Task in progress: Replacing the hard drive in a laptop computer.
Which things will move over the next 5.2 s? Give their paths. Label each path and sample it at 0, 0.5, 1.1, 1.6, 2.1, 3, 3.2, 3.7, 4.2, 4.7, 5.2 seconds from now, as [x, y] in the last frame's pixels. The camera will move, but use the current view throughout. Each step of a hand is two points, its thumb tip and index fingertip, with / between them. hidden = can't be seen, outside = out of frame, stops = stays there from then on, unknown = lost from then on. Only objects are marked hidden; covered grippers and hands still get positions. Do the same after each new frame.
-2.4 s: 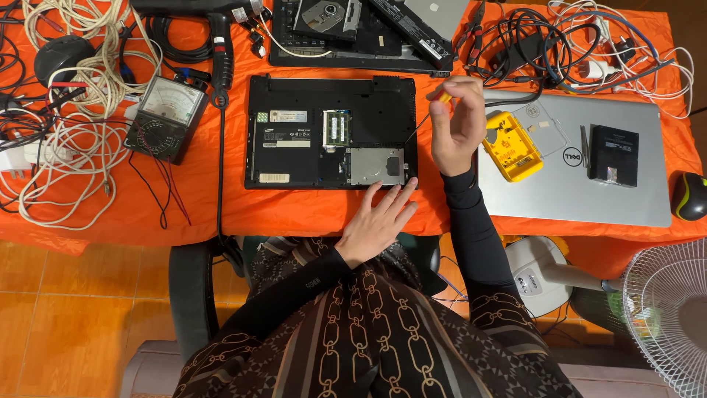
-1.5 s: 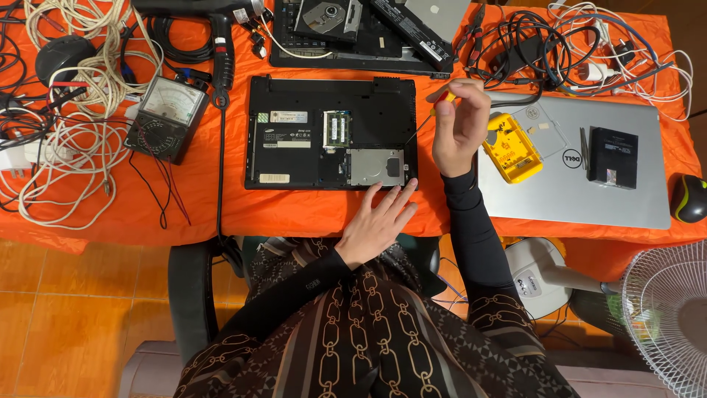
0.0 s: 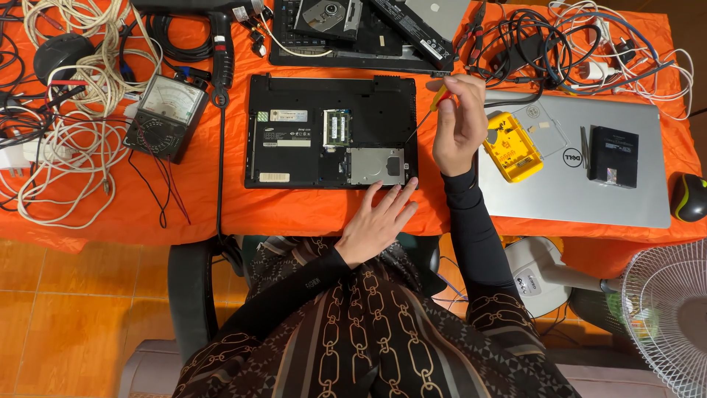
right hand: [440, 99]/[444, 82] [440, 100]/[444, 81] [438, 102]/[444, 80] [435, 101]/[442, 80] [434, 104]/[441, 80] [432, 101]/[440, 81] [430, 102]/[440, 83] [429, 102]/[440, 82] [424, 105]/[440, 85] [433, 100]/[441, 80] [432, 100]/[441, 79]

